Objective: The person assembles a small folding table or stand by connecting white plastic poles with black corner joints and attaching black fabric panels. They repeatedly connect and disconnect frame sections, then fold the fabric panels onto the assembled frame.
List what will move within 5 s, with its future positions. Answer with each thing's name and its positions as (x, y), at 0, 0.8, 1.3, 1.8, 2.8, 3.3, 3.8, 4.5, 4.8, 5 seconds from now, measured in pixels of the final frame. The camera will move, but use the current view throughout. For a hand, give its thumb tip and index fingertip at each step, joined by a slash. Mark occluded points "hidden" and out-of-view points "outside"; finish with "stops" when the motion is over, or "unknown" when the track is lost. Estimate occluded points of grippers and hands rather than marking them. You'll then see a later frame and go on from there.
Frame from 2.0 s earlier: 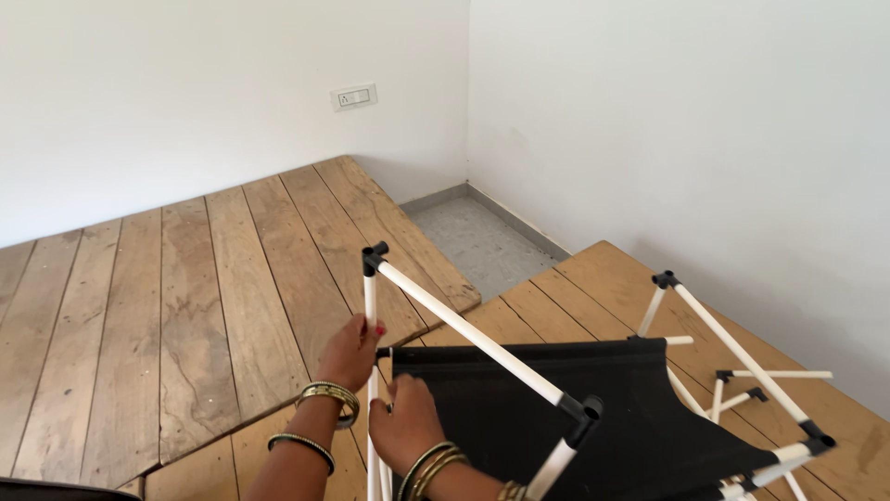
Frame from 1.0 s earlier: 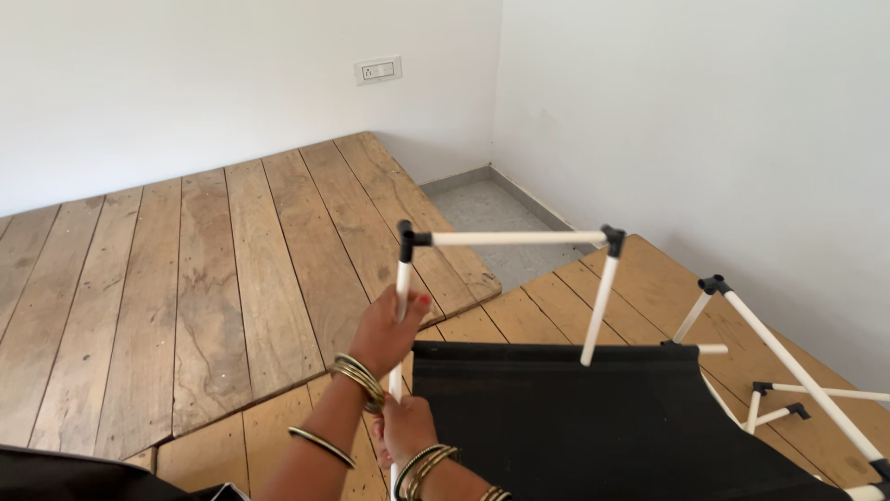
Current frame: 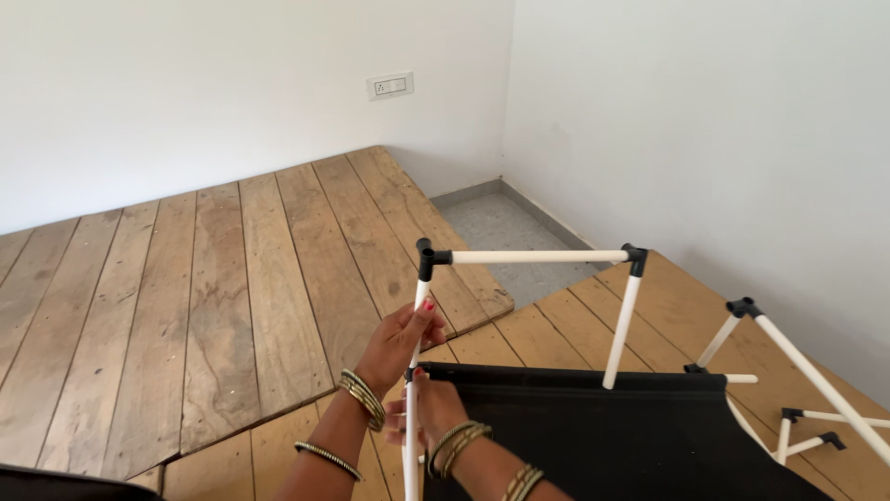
U-shaped white pole section with black joints: (533, 256) (528, 259) (512, 247) (518, 252) (450, 214) (372, 209) (264, 343) (395, 384) (413, 384) (408, 398)
left hand: (426, 304)/(439, 326) (427, 310)/(424, 339) (416, 308)/(418, 337) (422, 323)/(427, 336) (430, 332)/(419, 343) (423, 335)/(430, 326) (428, 338)/(417, 335) (430, 335)/(418, 333) (404, 375)/(394, 350) (399, 404)/(392, 385)
right hand: (415, 369)/(402, 393) (527, 351)/(558, 356) (595, 328)/(598, 332) (517, 346)/(556, 329) (402, 402)/(398, 413) (405, 406)/(401, 419) (402, 401)/(398, 415) (400, 395)/(393, 406) (403, 395)/(396, 401) (398, 400)/(394, 401)

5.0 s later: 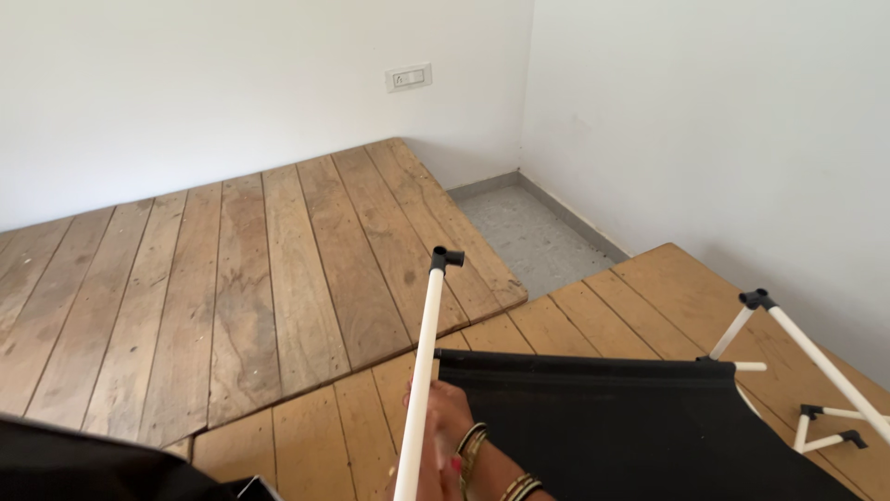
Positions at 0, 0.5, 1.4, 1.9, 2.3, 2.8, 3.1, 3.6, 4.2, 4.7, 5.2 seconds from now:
U-shaped white pole section with black joints: (420, 383) (415, 385) (397, 400) (554, 352) (544, 308) (529, 245) (451, 189) (356, 191) (461, 194) (560, 205) (791, 215)
left hand: (411, 385)/(405, 367) (464, 458)/(465, 444) (425, 340)/(427, 319) (434, 332)/(428, 332) (429, 326)/(422, 328) (428, 317)/(416, 324) (420, 316)/(402, 328) (420, 317)/(399, 334) (485, 381)/(478, 368) (597, 438)/(586, 414) (809, 469)/(797, 454)
right hand: (411, 385)/(407, 386) (407, 380)/(406, 388) (417, 366)/(404, 387) (418, 369)/(409, 382) (419, 386)/(408, 389) (428, 427)/(412, 421) (407, 436)/(392, 441) (431, 403)/(425, 400) (460, 364)/(460, 330) (568, 411)/(554, 369) (818, 436)/(800, 398)

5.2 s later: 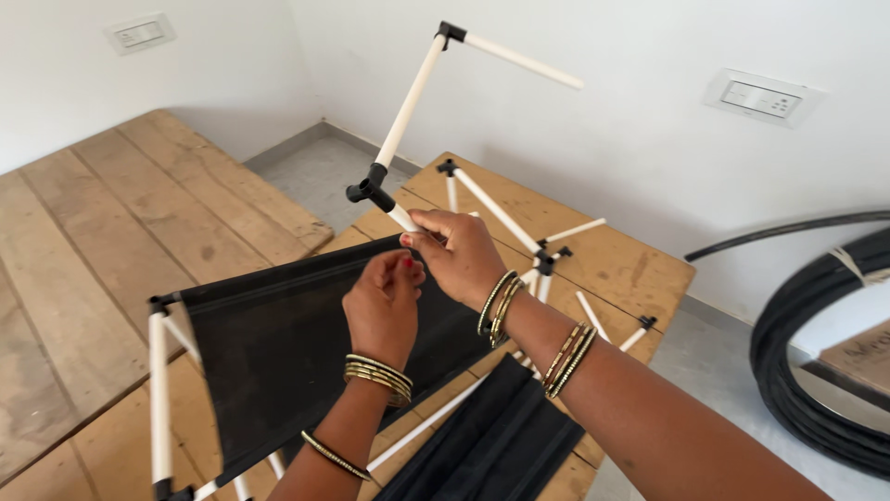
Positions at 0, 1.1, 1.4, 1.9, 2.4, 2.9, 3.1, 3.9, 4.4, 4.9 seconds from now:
U-shaped white pole section with black joints: (410, 102) (599, 174) (577, 211) (547, 262) (530, 283) stops
left hand: (406, 259)/(410, 255) (599, 229)/(589, 238) (578, 264)/(570, 273) (560, 311)/(548, 315) (553, 324)/(545, 326) (556, 319)/(549, 322) (561, 308)/(555, 311) (521, 264)/(518, 262) (357, 311)/(359, 304) (194, 382)/(205, 369)
right hand: (410, 238)/(407, 221) (616, 249)/(607, 239) (599, 279)/(592, 272) (573, 320)/(567, 316) (565, 337)/(557, 329) (567, 327)/(560, 320) (573, 306)/(568, 300) (568, 214)/(563, 208) (408, 261)/(403, 255) (257, 372)/(254, 362)

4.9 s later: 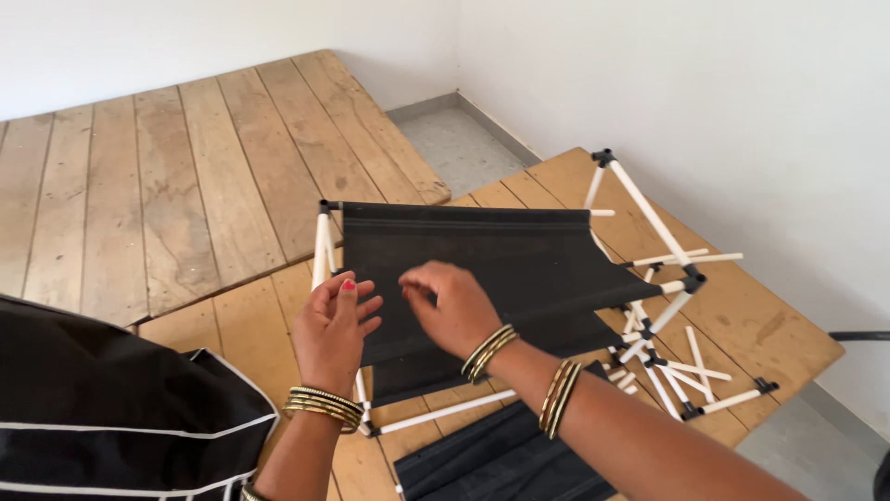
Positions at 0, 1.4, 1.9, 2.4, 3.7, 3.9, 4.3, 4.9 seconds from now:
black fabric panel with white rods: (480, 271) (480, 271) (480, 271) (495, 297) (479, 294) (478, 296) (464, 286) (470, 291)
left hand: (350, 284)/(355, 277) (583, 298)/(586, 298) (639, 297)/(632, 296) (665, 312)/(655, 311) (623, 336)/(620, 320) (608, 327)/(603, 314) (586, 331)/(575, 311) (476, 302)/(469, 294)
right hand: (407, 292)/(406, 283) (641, 287)/(639, 281) (691, 276)/(697, 265) (655, 276)/(667, 299) (659, 292)/(664, 267) (631, 317)/(617, 293) (608, 328)/(596, 307) (531, 304)/(527, 293)

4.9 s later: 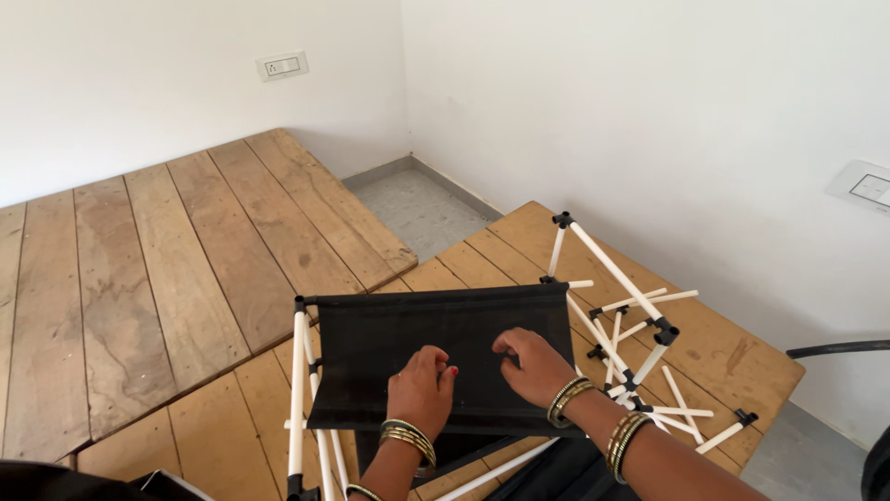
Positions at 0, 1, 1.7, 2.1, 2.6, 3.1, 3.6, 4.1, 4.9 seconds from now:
black fabric panel with white rods: (445, 355) (445, 355) (448, 342) (449, 342) (453, 339) (459, 344) (465, 347) (461, 350) (461, 364)
left hand: (450, 369)/(442, 361) (368, 330)/(359, 326) (318, 298)/(306, 284) (308, 296)/(300, 291) (309, 299)/(308, 297) (308, 298)/(307, 296) (301, 301)/(299, 296) (297, 299)/(292, 294) (393, 364)/(352, 357)
right hand: (504, 363)/(499, 352) (396, 324)/(395, 316) (332, 302)/(335, 278) (320, 306)/(326, 296) (325, 308)/(330, 307) (327, 310)/(334, 305) (337, 308)/(350, 310) (340, 300)/(355, 306) (367, 239)/(394, 257)

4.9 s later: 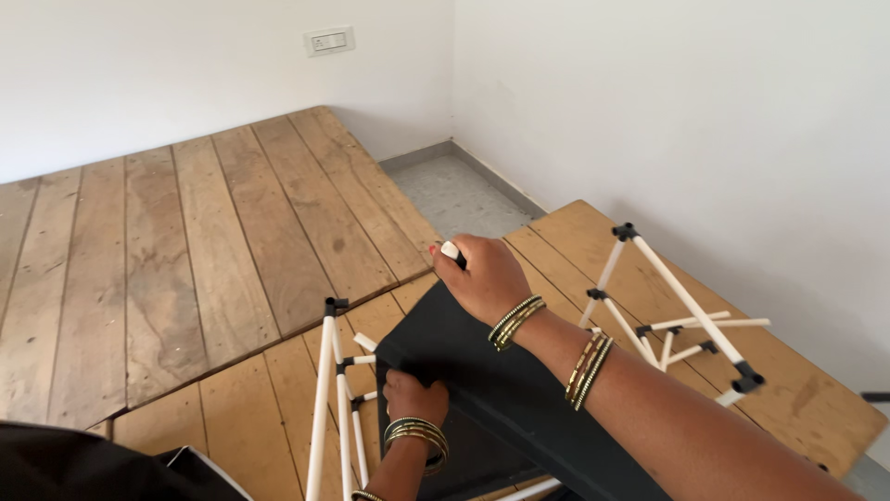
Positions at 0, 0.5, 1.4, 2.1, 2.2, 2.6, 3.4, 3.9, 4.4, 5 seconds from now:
black fabric panel with white rods: (521, 397) (559, 404) (619, 384) (856, 457) outside outside outside (791, 460) outside outside
left hand: (439, 383)/(394, 370) (470, 375)/(461, 361) (571, 336)/(574, 325) (828, 354)/(768, 338) (878, 342)/(808, 337) outside outside/(870, 342) (737, 417)/(711, 411) outside outside
right hand: (431, 251)/(460, 273) (484, 240)/(518, 278) (660, 189)/(643, 225) outside outside outside outside outside/(831, 448) outside outside

